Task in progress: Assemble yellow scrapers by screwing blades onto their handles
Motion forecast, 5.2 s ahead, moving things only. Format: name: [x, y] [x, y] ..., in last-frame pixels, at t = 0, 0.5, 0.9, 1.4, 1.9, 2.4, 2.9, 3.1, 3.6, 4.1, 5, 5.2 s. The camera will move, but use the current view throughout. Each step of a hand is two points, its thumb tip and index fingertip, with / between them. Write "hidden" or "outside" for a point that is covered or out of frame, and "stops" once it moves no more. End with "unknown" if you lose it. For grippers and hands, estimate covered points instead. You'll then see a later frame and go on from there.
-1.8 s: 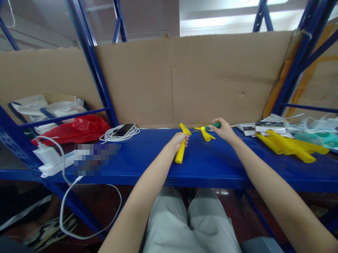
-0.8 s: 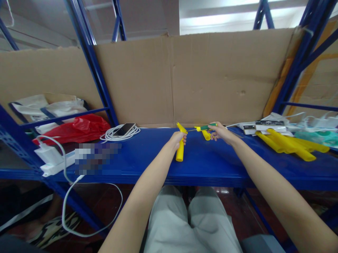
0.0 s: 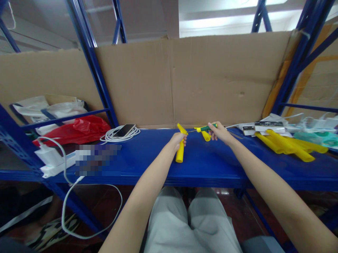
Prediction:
right hand: [205, 123]/[210, 126] [205, 125]/[211, 125] [204, 126]/[210, 126] [206, 125]/[210, 130] [207, 125]/[209, 129] [209, 121]/[211, 126] [212, 123]/[208, 122] [212, 120]/[209, 123] [210, 119]/[209, 118] stops

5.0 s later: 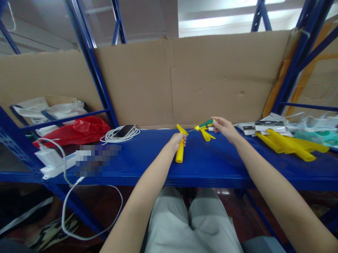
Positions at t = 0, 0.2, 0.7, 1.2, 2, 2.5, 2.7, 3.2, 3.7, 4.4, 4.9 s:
green and yellow screwdriver: [202, 126] [202, 127] [203, 127] [202, 126] [203, 126] [203, 128] [203, 129] [203, 128] [208, 128] [215, 142] [217, 142]
left hand: [189, 134]/[188, 134] [189, 134]/[188, 134] [189, 135]/[188, 135] [188, 135]/[189, 135] [188, 135]/[189, 135] [189, 134]/[188, 134] [188, 136]/[188, 134] [187, 136]/[187, 134] [184, 136]/[185, 134] [187, 144]/[195, 138] [186, 144]/[193, 135]
right hand: [211, 121]/[209, 119] [212, 120]/[211, 118] [212, 118]/[210, 120] [212, 121]/[210, 119] [212, 120]/[213, 117] [210, 121]/[212, 121] [207, 124]/[210, 125] [208, 123]/[210, 127] [212, 121]/[215, 126] [221, 142]/[226, 143] [232, 134]/[228, 132]

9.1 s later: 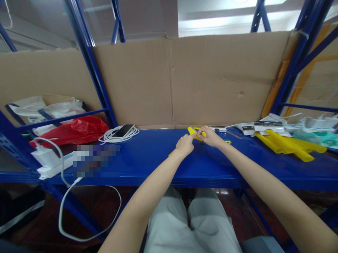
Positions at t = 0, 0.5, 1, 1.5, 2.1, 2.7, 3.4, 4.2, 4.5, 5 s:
left hand: [190, 142]/[196, 133] [190, 142]/[197, 134] [190, 141]/[197, 133] [190, 138]/[193, 128] [191, 142]/[198, 130] [190, 140]/[198, 130] [192, 139]/[187, 128] [192, 139]/[189, 129] stops
right hand: [197, 135]/[198, 137] [198, 135]/[198, 137] [198, 135]/[198, 135] [198, 132]/[198, 131] [201, 130]/[203, 131] [199, 129]/[202, 132] [230, 137]/[227, 133] stops

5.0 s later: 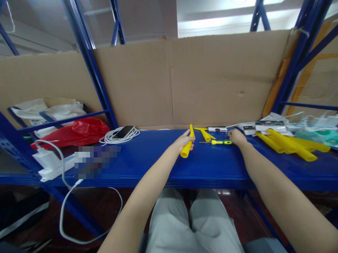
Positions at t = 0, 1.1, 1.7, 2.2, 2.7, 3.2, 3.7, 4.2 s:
green and yellow screwdriver: [217, 142] [217, 142] [217, 142] [216, 142] [212, 136] [212, 123] stops
left hand: [194, 140]/[191, 129] [199, 141]/[198, 128] [199, 140]/[197, 128] [193, 139]/[189, 128] [193, 139]/[189, 129] [193, 138]/[191, 129] stops
right hand: [230, 136]/[227, 135] [201, 128]/[202, 130] [201, 128]/[203, 127] [225, 143]/[223, 141] [217, 135]/[216, 132] [220, 121]/[220, 118] stops

